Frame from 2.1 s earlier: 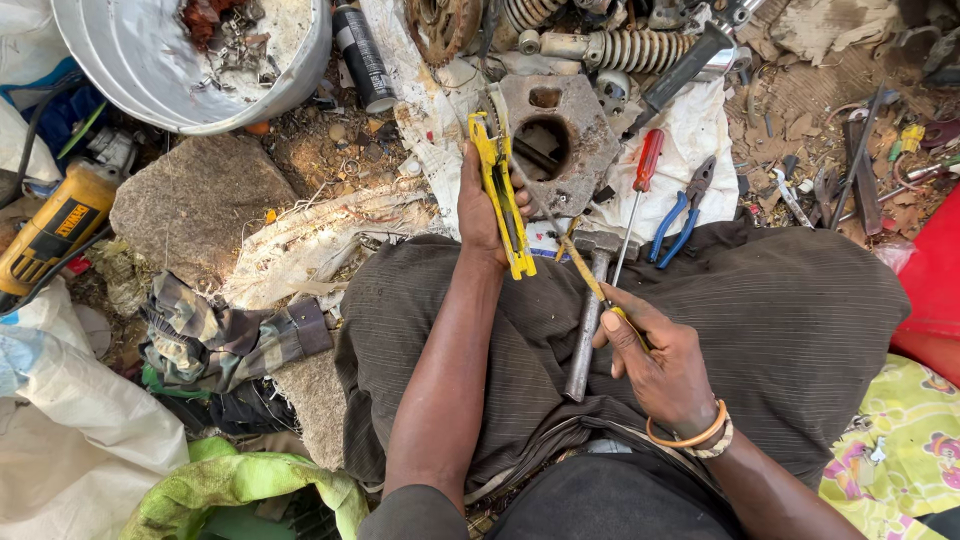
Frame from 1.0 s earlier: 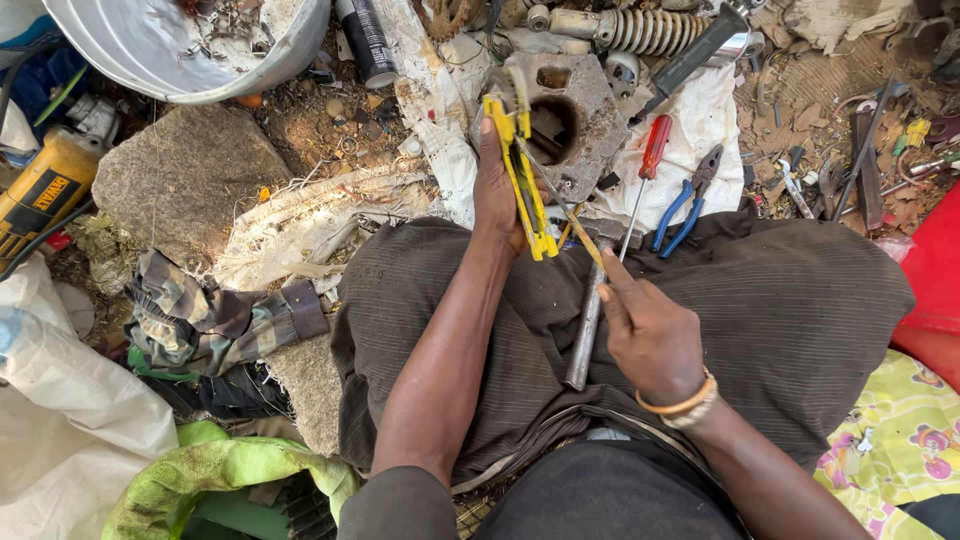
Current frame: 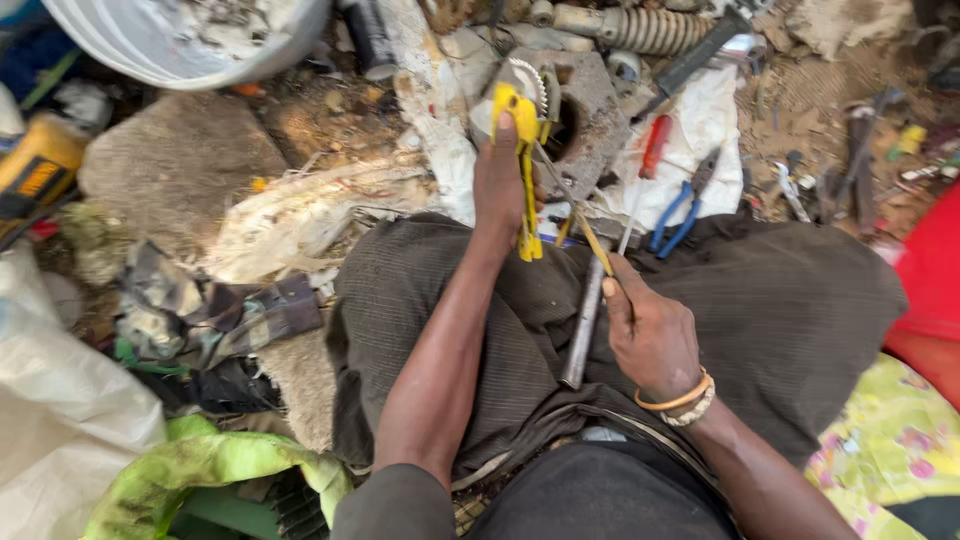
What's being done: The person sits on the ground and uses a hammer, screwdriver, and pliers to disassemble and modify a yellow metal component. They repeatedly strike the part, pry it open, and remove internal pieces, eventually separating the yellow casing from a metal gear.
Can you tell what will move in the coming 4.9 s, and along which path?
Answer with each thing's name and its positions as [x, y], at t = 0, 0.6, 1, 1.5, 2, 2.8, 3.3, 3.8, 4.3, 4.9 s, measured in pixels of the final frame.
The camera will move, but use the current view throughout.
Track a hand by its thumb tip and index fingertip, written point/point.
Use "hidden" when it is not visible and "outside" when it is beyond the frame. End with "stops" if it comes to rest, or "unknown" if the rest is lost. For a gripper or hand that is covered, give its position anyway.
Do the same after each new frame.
yellow metal cutter casing: [521, 158] [531, 155] [528, 162] [524, 169] [531, 158] [536, 137] [534, 144] [592, 158] [618, 156] [579, 147]
toothed silver cutter blade: [530, 90] [548, 92] [536, 101] [518, 113] [554, 110] [566, 104] [566, 122] [579, 119] hidden hidden
yellow-handled screwdriver: [603, 262] [616, 273] [644, 224] [631, 222] [663, 204] [648, 262] [655, 304] [640, 236] stops
left hand: [496, 118]/[525, 151] [522, 121]/[536, 145] [560, 171]/[533, 153] [554, 168]/[550, 179] [570, 189]/[557, 198] [554, 173]/[552, 164] [568, 186]/[555, 181] [595, 193]/[593, 155] [607, 193]/[596, 148] [568, 169]/[561, 135]
right hand: [601, 284]/[608, 256] [635, 281]/[600, 272] [670, 259]/[661, 225] [658, 262]/[643, 222] [696, 242]/[680, 201] [664, 295]/[647, 268] [643, 320]/[637, 298] [661, 179]/[661, 167] [685, 149]/[647, 140] [582, 267]/[607, 235]

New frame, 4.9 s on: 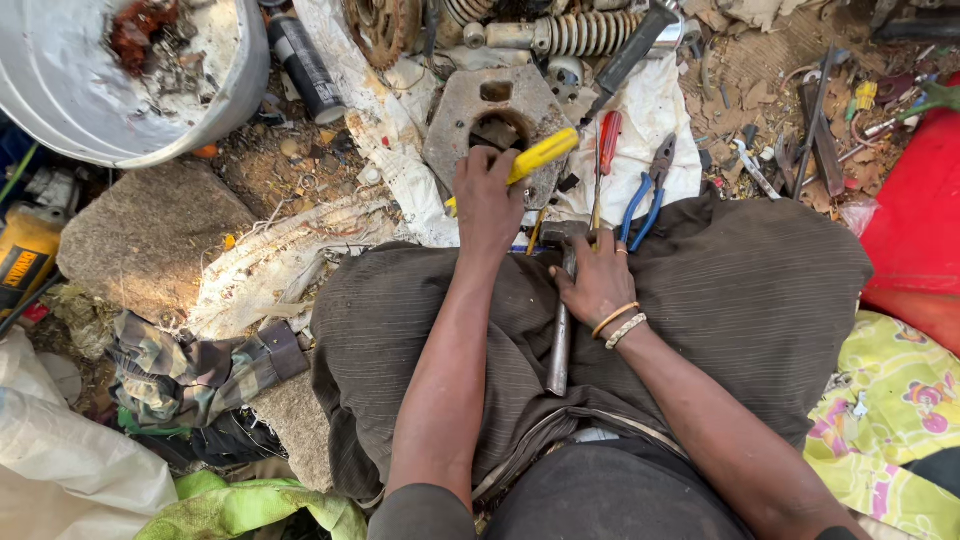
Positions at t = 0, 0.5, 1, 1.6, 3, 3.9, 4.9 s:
yellow metal cutter casing: [533, 158] [504, 145] [479, 136] [500, 127] [504, 118] [494, 148] [486, 156]
steel hammer: [564, 300] [574, 293] [580, 282] [581, 284] [578, 287] [585, 300] [661, 131]
left hand: [526, 180]/[513, 148] [492, 172]/[476, 145] [469, 169]/[451, 144] [484, 154]/[469, 125] [492, 151]/[477, 123] [468, 175]/[464, 150] [464, 182]/[456, 163]
right hand: [557, 272]/[577, 238] [564, 278]/[591, 241] [569, 272]/[578, 253] [569, 275]/[583, 253] [566, 277]/[579, 255] [573, 296]/[588, 260] [604, 181]/[591, 185]

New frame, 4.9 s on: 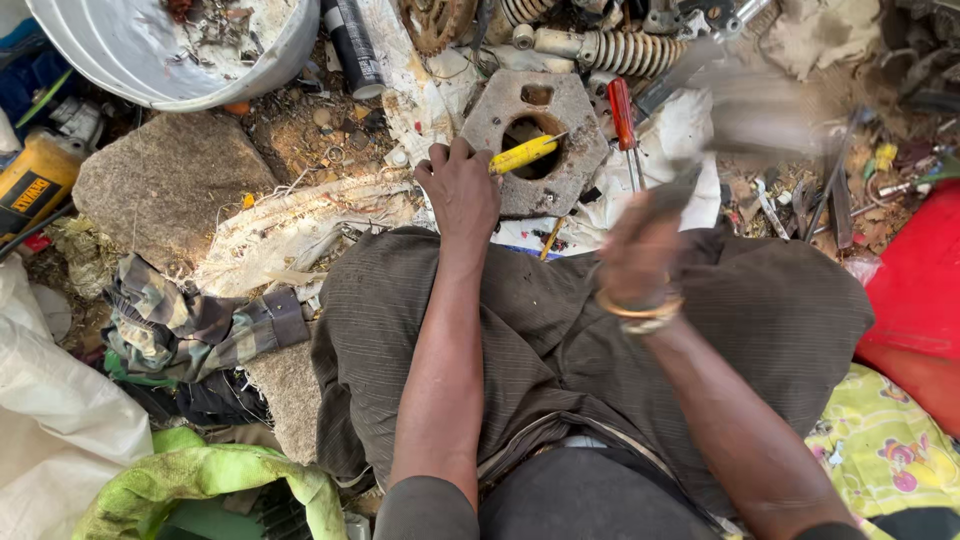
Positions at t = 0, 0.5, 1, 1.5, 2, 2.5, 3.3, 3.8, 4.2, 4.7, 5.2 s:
yellow metal cutter casing: [519, 154] [519, 146] [517, 148] [519, 146] [517, 151] [512, 155] [504, 162] [512, 148] [524, 132] [558, 150] [574, 166]
yellow casing half with handle: hidden hidden hidden hidden hidden [536, 144] [603, 278] hidden hidden hidden hidden
toothed silver cutter blade: hidden hidden hidden hidden hidden hidden hidden hidden hidden [582, 183] [596, 214]
steel hammer: [705, 150] [849, 110] [853, 125] [873, 146] [687, 148] [604, 293] [595, 315] stops
left hand: [494, 177]/[488, 157] [494, 175]/[487, 162] [490, 173]/[485, 158] [495, 175]/[488, 160] [504, 180]/[495, 153] [489, 161]/[492, 155] [475, 154]/[459, 139] [518, 172]/[486, 164] [505, 158]/[498, 136] [528, 194]/[528, 175] [543, 214]/[546, 201]
right hand: [638, 192]/[624, 195] [637, 183]/[646, 163] [655, 172]/[656, 177] [684, 170]/[690, 168] [635, 222]/[640, 238] [593, 296]/[605, 279] [620, 222]/[614, 212] outside [584, 304]/[575, 297] [637, 228]/[628, 215] [610, 216]/[610, 197]

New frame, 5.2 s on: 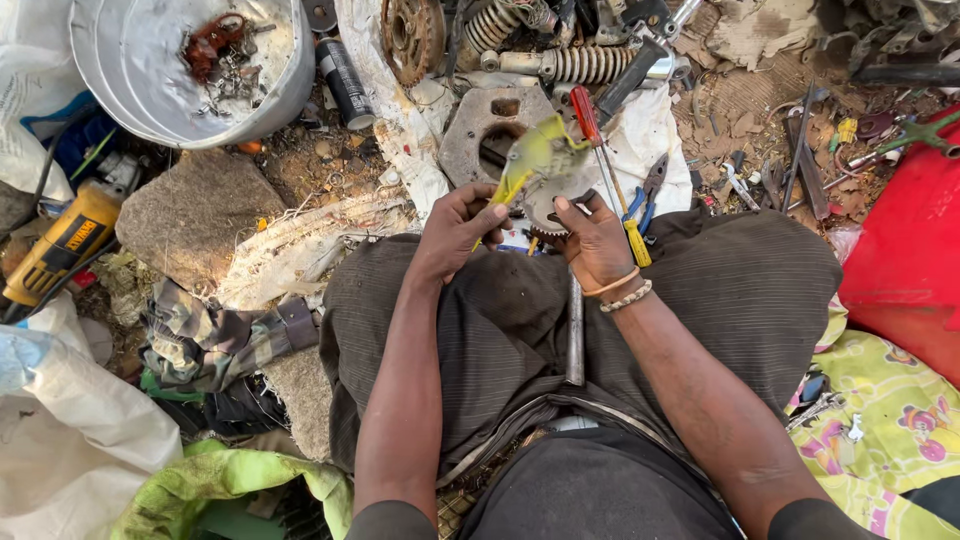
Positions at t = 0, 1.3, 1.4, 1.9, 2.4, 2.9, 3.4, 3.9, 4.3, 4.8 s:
yellow metal cutter casing: [525, 165] [526, 158] [521, 152] [450, 158] [461, 135] [497, 177] [519, 199] [547, 224] hidden hidden
toothed silver cutter blade: [550, 206] [550, 170] [544, 162] [541, 221] [542, 204] [529, 203] [509, 198] [442, 151] [422, 136] [431, 119]
left hand: [500, 206]/[505, 198] [495, 198]/[505, 186] [492, 194]/[501, 186] [450, 168]/[460, 156] [461, 171]/[470, 162] [504, 201]/[512, 188] [527, 227]/[532, 216] [446, 151]/[448, 151] [414, 128]/[414, 131] [424, 126]/[414, 107]
right hand: [563, 206]/[564, 192] [531, 186]/[541, 162] [522, 185]/[531, 164] [525, 217]/[534, 211] [536, 211]/[537, 199] [523, 198]/[529, 185] [503, 227]/[520, 163] [560, 212]/[578, 206] [496, 102]/[501, 93] [477, 186]/[479, 164]

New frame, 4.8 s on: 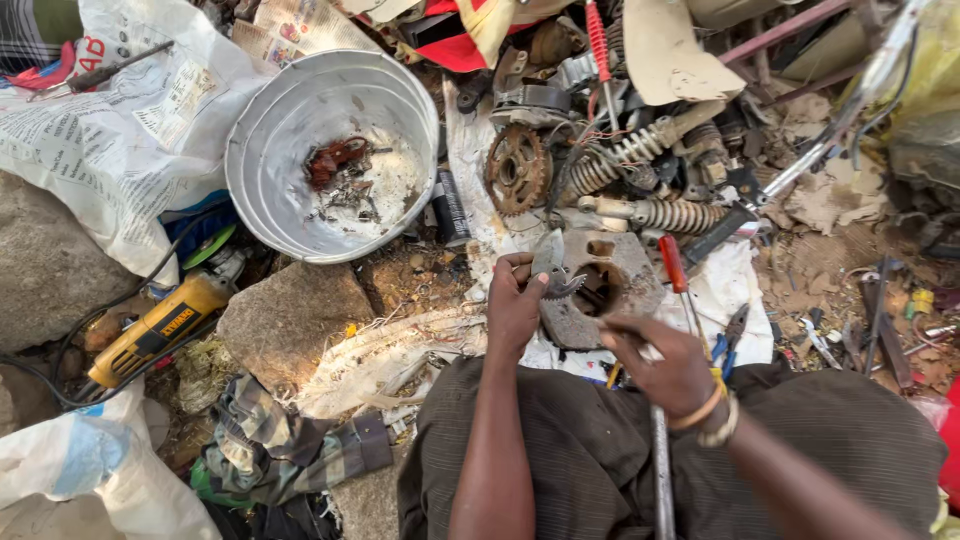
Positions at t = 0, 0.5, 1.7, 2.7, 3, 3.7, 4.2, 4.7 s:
toothed silver cutter blade: [554, 267] [553, 288] [523, 297] [543, 295] [545, 291] [559, 293] [581, 300] [574, 285]
left hand: [548, 274]/[537, 254] [546, 292]/[538, 283] [513, 302]/[504, 296] [534, 293]/[525, 286] [536, 292]/[528, 284] [546, 293]/[537, 286] [574, 294]/[569, 292] [561, 286]/[559, 278]
right hand: [608, 343]/[607, 320] [730, 316]/[733, 310] [679, 358]/[675, 354] [590, 341]/[577, 355] [589, 340]/[580, 358] [583, 350]/[578, 369] [615, 325]/[595, 323] [611, 332]/[599, 333]

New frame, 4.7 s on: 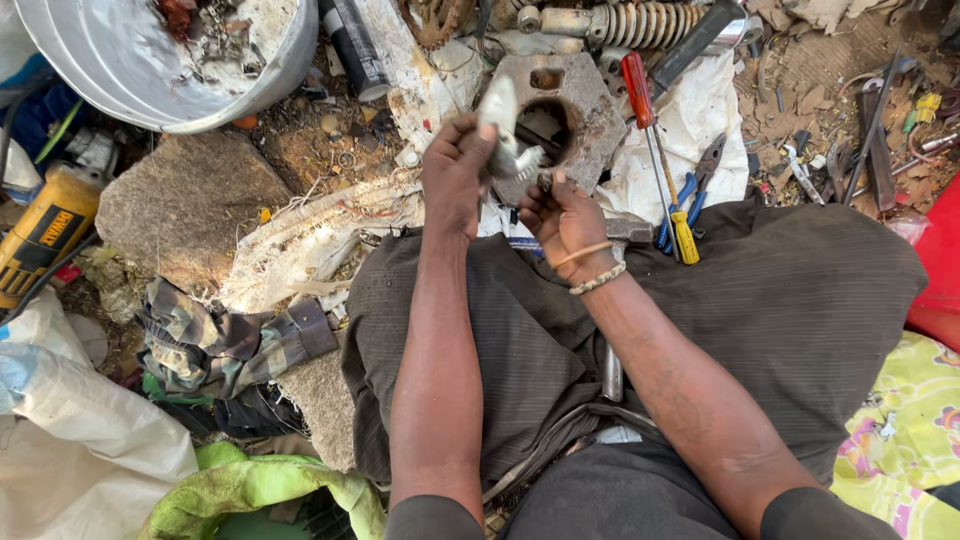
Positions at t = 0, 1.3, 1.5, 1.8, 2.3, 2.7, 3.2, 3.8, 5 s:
yellow-handled screwdriver: [678, 216] [678, 216] [678, 216] [678, 216] [704, 212] [729, 209] stops
red-handled screwdriver: [641, 104] [641, 104] [641, 104] [641, 104] [656, 101] [809, 80] [768, 90] stops
rusty sprocket: [437, 13] [437, 13] [437, 13] [437, 13] [437, 13] [437, 13] [437, 13] outside [423, 129]
left hand: [487, 132]/[485, 121] [332, 452]/[327, 450] [343, 452]/[336, 444] [458, 311]/[441, 296] [540, 168]/[534, 163] [544, 160]/[538, 156] [543, 176]/[538, 168] [549, 194]/[544, 200] [565, 204]/[545, 206]
right hand: [558, 182]/[545, 185] [761, 187]/[735, 192] [762, 195]/[733, 201] [721, 197]/[697, 212] [659, 146]/[672, 121] [764, 123]/[780, 107] [575, 110]/[583, 100] [440, 9]/[460, 1] outside

